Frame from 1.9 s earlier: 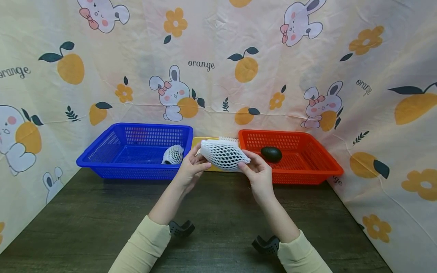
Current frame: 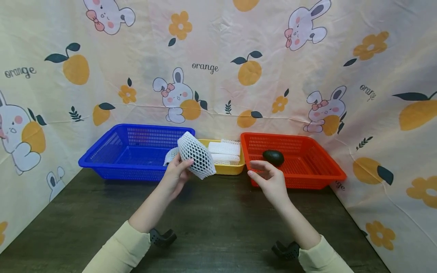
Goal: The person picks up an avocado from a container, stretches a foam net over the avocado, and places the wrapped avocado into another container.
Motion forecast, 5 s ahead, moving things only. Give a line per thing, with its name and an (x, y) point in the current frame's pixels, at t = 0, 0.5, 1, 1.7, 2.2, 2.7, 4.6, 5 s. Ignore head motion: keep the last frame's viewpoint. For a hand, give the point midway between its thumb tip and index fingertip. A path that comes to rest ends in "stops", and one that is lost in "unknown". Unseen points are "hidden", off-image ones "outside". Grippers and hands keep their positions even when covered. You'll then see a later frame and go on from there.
avocado wrapped in white foam net: (197, 156) (177, 150) (165, 145) (161, 136) (160, 140) (157, 145) (159, 153) (160, 155)
left hand: (191, 154) (171, 147) (159, 138) (154, 129) (154, 134) (152, 139) (156, 157) (154, 156)
right hand: (248, 167) (258, 172) stops

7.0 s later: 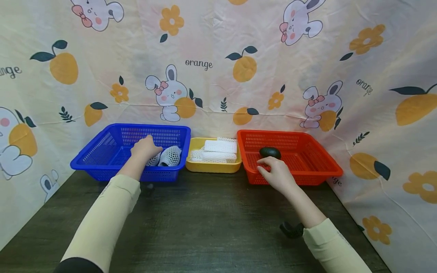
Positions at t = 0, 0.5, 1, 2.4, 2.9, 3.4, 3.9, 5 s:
left hand: (154, 142) (167, 137) (183, 146) (182, 166) stops
right hand: (256, 166) (255, 157) (263, 149) (271, 149) (272, 147) (268, 149) (268, 153) (269, 160)

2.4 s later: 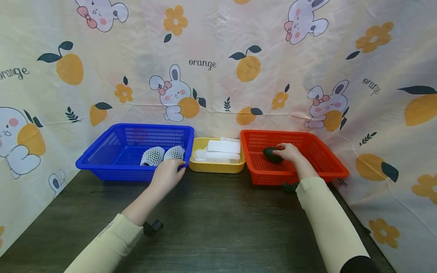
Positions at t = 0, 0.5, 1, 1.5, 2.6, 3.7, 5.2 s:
dark green avocado: (273, 155) (272, 154) (272, 154) (271, 155) (273, 159) (276, 155) (274, 143)
right hand: (275, 149) (276, 147) (271, 149) (272, 153) (272, 160) (274, 152) (271, 140)

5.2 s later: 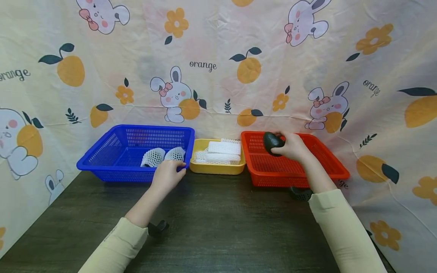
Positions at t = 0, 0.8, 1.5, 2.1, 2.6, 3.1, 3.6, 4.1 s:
dark green avocado: (274, 144) (264, 152) (254, 167) (246, 181) (243, 189) (242, 193) (242, 195) (242, 198)
right hand: (271, 142) (263, 150) (252, 168) (245, 181) (242, 189) (241, 194) (241, 196) (240, 199)

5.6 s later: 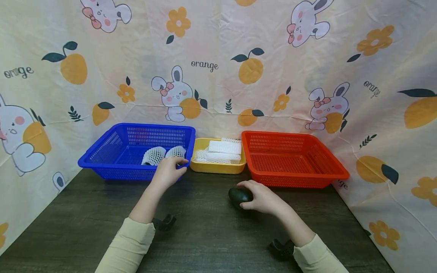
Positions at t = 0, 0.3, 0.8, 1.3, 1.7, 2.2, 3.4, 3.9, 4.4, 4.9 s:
left hand: (187, 165) (186, 165) (187, 166) (190, 163) (193, 155) (202, 144) (208, 138) stops
right hand: (238, 196) (239, 192) (242, 185) (245, 172) (244, 156) (239, 143) (233, 137) (232, 139) stops

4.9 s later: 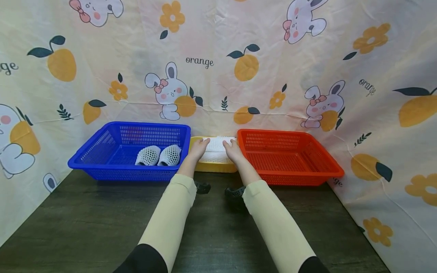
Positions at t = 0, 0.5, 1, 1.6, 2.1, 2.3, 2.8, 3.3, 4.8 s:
white foam net sleeve: (217, 145) (217, 140) (217, 135) (219, 134) (220, 135) (221, 135) (223, 137) (223, 142) (221, 164)
left hand: (205, 139) (203, 135) (204, 133) (203, 132) (205, 132) (206, 133) (205, 134) (204, 138) (201, 159)
right hand: (227, 140) (229, 137) (231, 134) (233, 134) (234, 136) (235, 136) (239, 137) (241, 141) (240, 162)

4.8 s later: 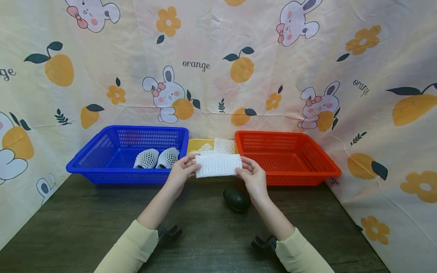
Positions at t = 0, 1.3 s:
white foam net sleeve: (218, 165) (213, 180)
left hand: (199, 161) (207, 174)
right hand: (237, 163) (230, 171)

